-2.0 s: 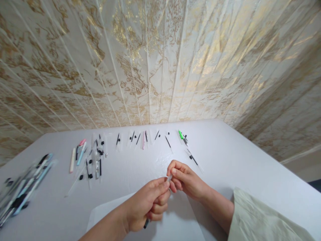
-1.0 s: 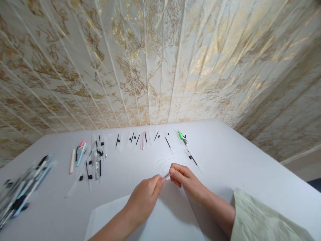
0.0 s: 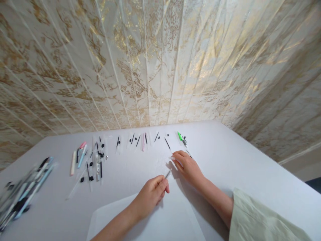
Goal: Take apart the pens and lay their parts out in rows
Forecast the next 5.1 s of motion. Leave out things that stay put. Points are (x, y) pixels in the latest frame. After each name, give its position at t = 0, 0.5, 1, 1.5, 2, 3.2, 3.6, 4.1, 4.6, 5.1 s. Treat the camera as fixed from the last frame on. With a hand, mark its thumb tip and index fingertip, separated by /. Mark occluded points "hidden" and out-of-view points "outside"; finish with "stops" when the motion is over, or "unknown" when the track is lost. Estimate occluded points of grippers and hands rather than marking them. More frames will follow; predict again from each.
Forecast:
clear pen barrel: (164, 182) (164, 182) (165, 182) (165, 181) (163, 180) (163, 179) (162, 177) (159, 181) (149, 167) (154, 162)
black ink refill: (168, 144) (166, 147) (174, 144) (169, 137) stops
clear pen tip cone: (172, 157) hidden hidden hidden (169, 151) stops
black pen end cap: hidden hidden hidden hidden hidden hidden hidden (153, 203) (158, 179) (169, 161)
black ink refill: (167, 177) (167, 177) (168, 177) (168, 178) (166, 175) (165, 173) (165, 172) (161, 171) (145, 161) (147, 163)
left hand: (168, 178)/(166, 192) (170, 180)/(167, 193) (170, 181)/(168, 194) (170, 181)/(168, 193) (169, 177)/(167, 189) (167, 173)/(167, 188) (167, 173)/(167, 186) (166, 173)/(167, 182) (149, 158)/(153, 158) (154, 162)/(157, 161)
right hand: (175, 160)/(171, 161) (173, 155)/(172, 159) (175, 151)/(175, 155) (171, 142)/(171, 145) (178, 152)/(177, 153) (174, 154)/(175, 158) (175, 155)/(173, 156) (174, 156)/(171, 157) (159, 171)/(157, 182) (168, 156)/(171, 167)

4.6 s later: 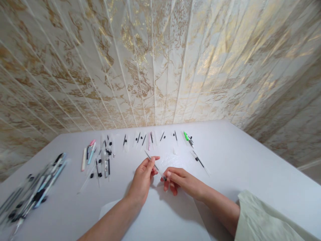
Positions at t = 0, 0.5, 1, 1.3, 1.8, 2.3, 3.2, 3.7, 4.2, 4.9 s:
clear pen barrel: (155, 166) (160, 162) (160, 161) (159, 162) (159, 162) (161, 163) (158, 159) (156, 160) (156, 158) (154, 162)
black pen end cap: (165, 179) (175, 161) (175, 162) (174, 162) (174, 162) (177, 161) (172, 162) (169, 165) (169, 165) (167, 168)
left hand: (155, 157)/(159, 158) (160, 161)/(164, 160) (160, 162)/(159, 161) (158, 161)/(158, 162) (159, 161)/(159, 161) (160, 162)/(162, 162) (159, 160)/(160, 157) stops
right hand: (166, 171)/(163, 182) (175, 156)/(177, 168) (174, 157)/(178, 167) (174, 157)/(178, 167) (175, 157)/(177, 169) (176, 156)/(180, 170) (173, 160)/(176, 168) (172, 166)/(174, 171) (171, 166)/(172, 169) (169, 170)/(171, 171)

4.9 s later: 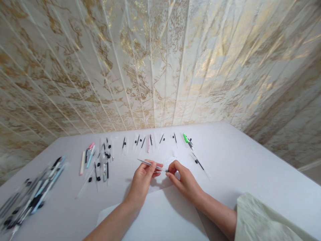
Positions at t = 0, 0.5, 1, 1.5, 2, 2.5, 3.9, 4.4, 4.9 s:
black pen end cap: (167, 171) (167, 171) (166, 172) (166, 172) (166, 173) (166, 172) (179, 158) stops
right hand: (169, 173)/(170, 175) (169, 174)/(171, 174) (168, 175)/(170, 175) (168, 175)/(170, 175) (168, 175)/(169, 176) (169, 176)/(169, 175) (180, 159)/(182, 163) (178, 159)/(180, 162) (170, 172)/(170, 174)

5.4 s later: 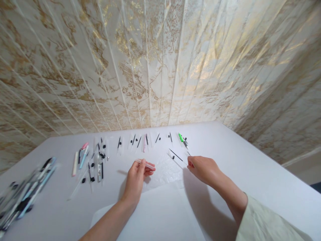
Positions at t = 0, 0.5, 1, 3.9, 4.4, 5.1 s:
clear pen barrel: (146, 165) (148, 167) (158, 173) (177, 157) (174, 158) (174, 158)
left hand: (146, 160)/(149, 166) (149, 160)/(152, 167) (162, 170)/(162, 178) unknown
right hand: (192, 165)/(192, 168) (185, 167)/(188, 172) (160, 183)/(162, 181) (183, 160)/(185, 162) (181, 161)/(185, 165) (167, 181)/(171, 187)

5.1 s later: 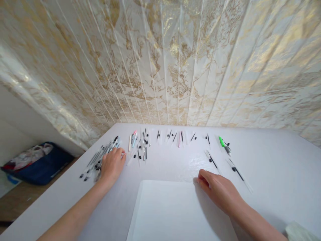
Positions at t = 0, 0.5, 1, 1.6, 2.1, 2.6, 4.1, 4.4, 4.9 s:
clear pen with black end: hidden hidden (194, 170) (207, 187) (209, 185) (207, 188) (208, 185) stops
clear pen tip cone: hidden hidden (202, 154) (196, 165) (194, 167) hidden (194, 166) stops
left hand: (125, 154)/(126, 154) (120, 150)/(117, 152) (198, 168)/(195, 173) (196, 162)/(198, 167) (197, 164)/(200, 176) (197, 164)/(208, 172) (197, 163)/(195, 166) (197, 163)/(194, 165) (196, 161)/(192, 165)
right hand: (202, 179)/(206, 186) (201, 178)/(204, 185) (205, 163)/(201, 165) (198, 167)/(201, 174) (198, 168)/(195, 177) (196, 169)/(199, 183) (200, 169)/(197, 179) stops

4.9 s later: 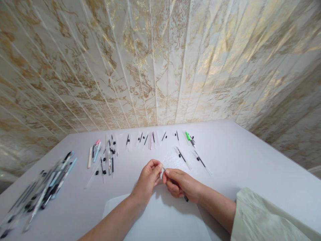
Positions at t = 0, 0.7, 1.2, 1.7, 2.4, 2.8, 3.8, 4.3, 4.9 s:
clear pen tip cone: (161, 169) (163, 152) (164, 151) (162, 154) (162, 154) (165, 154) stops
left hand: (164, 163)/(161, 168) (163, 154)/(164, 155) (164, 153)/(167, 152) (162, 157)/(165, 154) (165, 157)/(167, 151) (168, 155)/(169, 148) stops

